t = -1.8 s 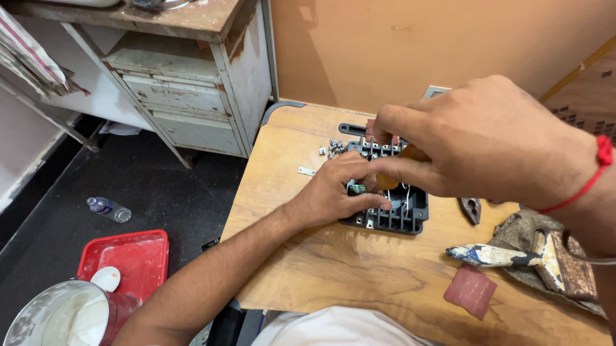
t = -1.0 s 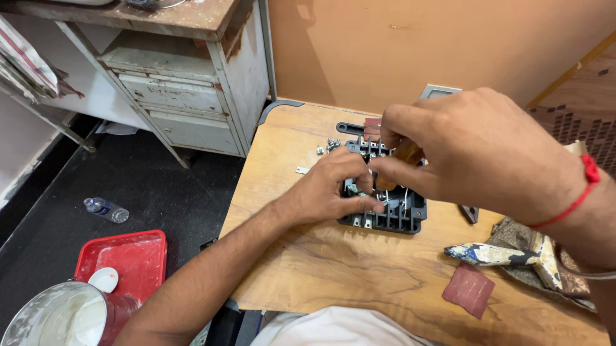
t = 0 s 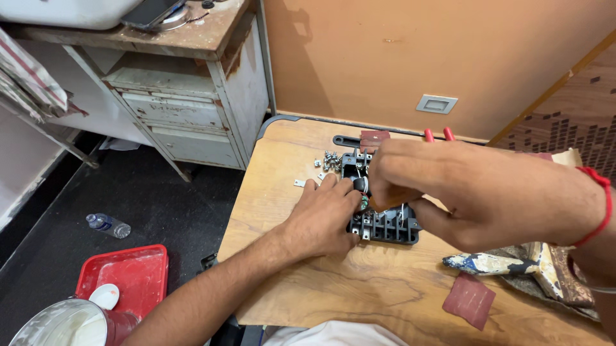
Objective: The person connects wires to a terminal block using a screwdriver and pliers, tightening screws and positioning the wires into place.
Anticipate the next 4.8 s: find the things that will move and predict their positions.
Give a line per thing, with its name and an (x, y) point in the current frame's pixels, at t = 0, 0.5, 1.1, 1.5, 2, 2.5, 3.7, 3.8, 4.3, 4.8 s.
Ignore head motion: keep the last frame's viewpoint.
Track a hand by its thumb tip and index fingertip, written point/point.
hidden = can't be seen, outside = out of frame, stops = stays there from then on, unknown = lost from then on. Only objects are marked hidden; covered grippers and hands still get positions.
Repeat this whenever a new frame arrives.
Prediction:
amber-handled screwdriver: (387, 199) (389, 210) (390, 220) (400, 213) (402, 219) (414, 221) (483, 175) (480, 177) (476, 185) (474, 186)
left hand: (355, 243)/(351, 208) (350, 233)/(350, 214) (354, 243)/(354, 216) (355, 243)/(353, 216) (353, 237)/(352, 216) (353, 234)/(354, 217) (346, 211)/(344, 205) (350, 224)/(345, 213) (353, 222)/(350, 213) (357, 222)/(351, 218)
right hand: (408, 212)/(383, 202) (407, 231)/(400, 206) (430, 238)/(398, 221) (423, 230)/(416, 204) (427, 237)/(413, 219) (447, 242)/(443, 230) (516, 184)/(534, 175) (517, 184)/(535, 175) (511, 196)/(527, 179) (509, 197)/(523, 181)

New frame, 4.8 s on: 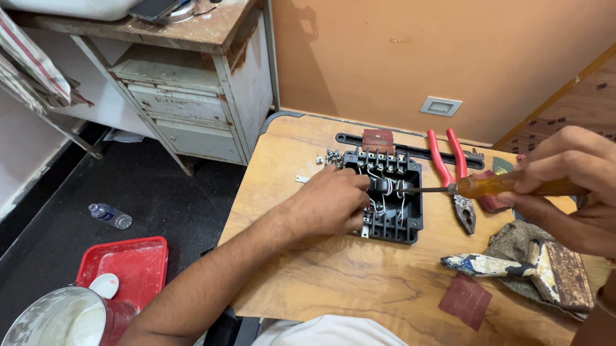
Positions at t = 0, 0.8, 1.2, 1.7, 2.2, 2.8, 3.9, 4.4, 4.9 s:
amber-handled screwdriver: (474, 186) (478, 194) (481, 194) (476, 196) (490, 166) (436, 183) (436, 192) (492, 173) (458, 185)
black terminal block with wires: (382, 196) (381, 198) (381, 198) (381, 198) (381, 198) (395, 190) stops
small metal terminal strip: (365, 231) (365, 231) (365, 231) (365, 231) (365, 231) (365, 231) (384, 224) (342, 192) (312, 168)
left hand: (357, 219)/(351, 215) (355, 218)/(349, 211) (339, 163)/(337, 160) (331, 153)/(329, 152) (354, 243)/(372, 168) (373, 232)/(381, 170) (375, 241)/(370, 235) (333, 162)/(333, 157) (338, 169)/(330, 137)
right hand: (508, 198)/(522, 183) (509, 201)/(521, 184) (514, 205)/(535, 183) (509, 200)/(527, 171) (553, 151)/(566, 119) (447, 176)/(473, 157) (447, 179)/(470, 165) (524, 153)/(555, 144) (479, 171)/(504, 157)

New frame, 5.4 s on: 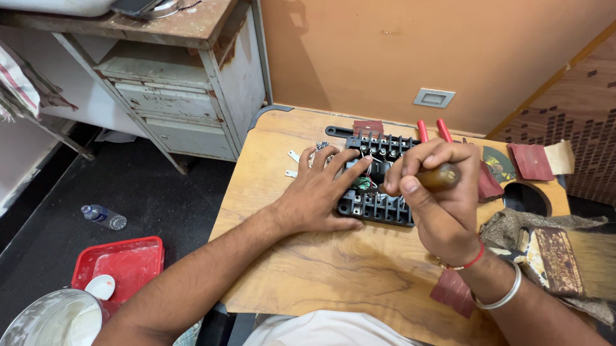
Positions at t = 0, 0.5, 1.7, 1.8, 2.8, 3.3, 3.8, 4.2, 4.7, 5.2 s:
amber-handled screwdriver: (419, 181) (413, 178) (410, 179) (410, 179) (388, 131) (516, 109) (459, 195) (465, 209) (514, 163) (500, 157)
black terminal block with wires: (379, 183) (380, 185) (379, 185) (379, 184) (382, 182) (388, 180) (383, 179) (391, 199) (381, 209) (379, 207)
small metal terminal strip: (357, 210) (357, 210) (357, 210) (357, 210) (315, 181) (298, 169) (297, 151) (296, 138) stops
left hand: (360, 228)/(367, 159) (358, 230)/(370, 165) (355, 227)/(362, 181) (355, 226)/(362, 181) (355, 222)/(352, 222) (324, 193)/(325, 189) (314, 140)/(306, 141) (351, 181)/(352, 157) (346, 228)/(352, 174) (342, 252)/(352, 170)
right hand: (405, 182)/(432, 169) (428, 161)/(447, 151) (418, 168)/(442, 156) (416, 168)/(440, 157) (387, 86)/(399, 79) (506, 100)/(514, 91) (377, 235)/(365, 203) (401, 246)/(378, 226) (448, 212)/(428, 201) outside/(565, 130)

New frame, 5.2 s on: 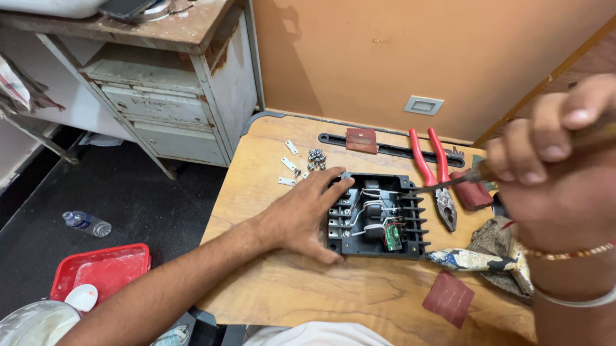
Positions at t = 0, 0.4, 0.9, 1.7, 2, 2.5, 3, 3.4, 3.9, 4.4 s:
amber-handled screwdriver: (496, 168) (444, 171) (416, 167) (406, 190) (391, 182) (442, 168) (395, 177) (394, 189) (399, 178) (391, 186)
black terminal block with wires: (375, 215) (377, 195) (378, 195) (376, 196) (373, 200) (384, 194) stops
left hand: (338, 261)/(348, 178) (366, 253)/(342, 169) (366, 248)/(373, 183) (366, 245)/(375, 184) (365, 248)/(373, 187) (369, 245)/(378, 185) (380, 215)/(388, 207) (385, 224)/(368, 211) (383, 212)/(384, 203) (385, 213)/(388, 207)
right hand: outside/(560, 143) (497, 119)/(461, 156) (469, 109)/(439, 118) (421, 167)/(421, 160) (394, 141)/(396, 133) (453, 128)/(466, 179) (393, 149)/(418, 138) (402, 167)/(409, 125) (440, 175)/(389, 136) (414, 184)/(398, 177)

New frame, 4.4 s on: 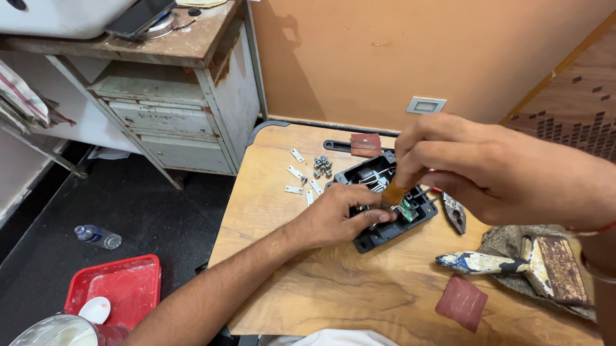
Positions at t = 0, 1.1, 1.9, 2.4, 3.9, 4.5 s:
amber-handled screwdriver: (395, 192) (379, 171) (410, 192) (396, 190) (390, 183) (385, 159)
left hand: (390, 220)/(393, 212) (383, 212)/(361, 204) (393, 225)/(387, 213) (396, 228)/(390, 208) (393, 226)/(360, 210) (380, 207)/(373, 198)
right hand: (418, 191)/(402, 185) (390, 178)/(416, 153) (399, 208)/(389, 145) (417, 193)/(396, 170) (381, 196)/(374, 151) (414, 212)/(401, 196)

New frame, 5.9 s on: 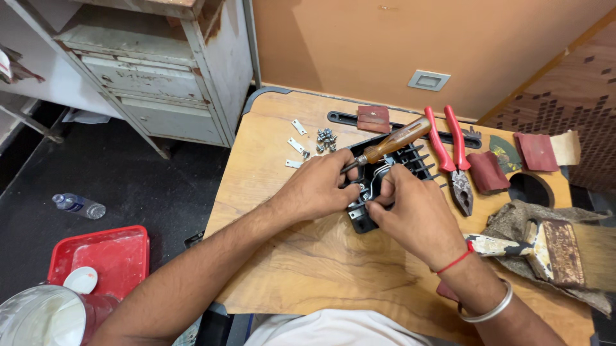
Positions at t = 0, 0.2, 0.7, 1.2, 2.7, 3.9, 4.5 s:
amber-handled screwdriver: (387, 146) (386, 146) (384, 145) (384, 145) (391, 137) (386, 125) (444, 166)
small terminal screw: hidden hidden hidden hidden (375, 179) (352, 142) hidden
left hand: (356, 189)/(344, 178) (355, 189)/(345, 179) (353, 188)/(342, 179) (352, 189)/(342, 180) (371, 180)/(369, 187) (364, 153)/(366, 132) (348, 208)/(367, 159)
right hand: (371, 208)/(391, 197) (373, 206)/(392, 198) (366, 209)/(384, 202) (371, 206)/(396, 210) (382, 172)/(385, 167) (460, 53)/(409, 61) (557, 65)/(515, 127)

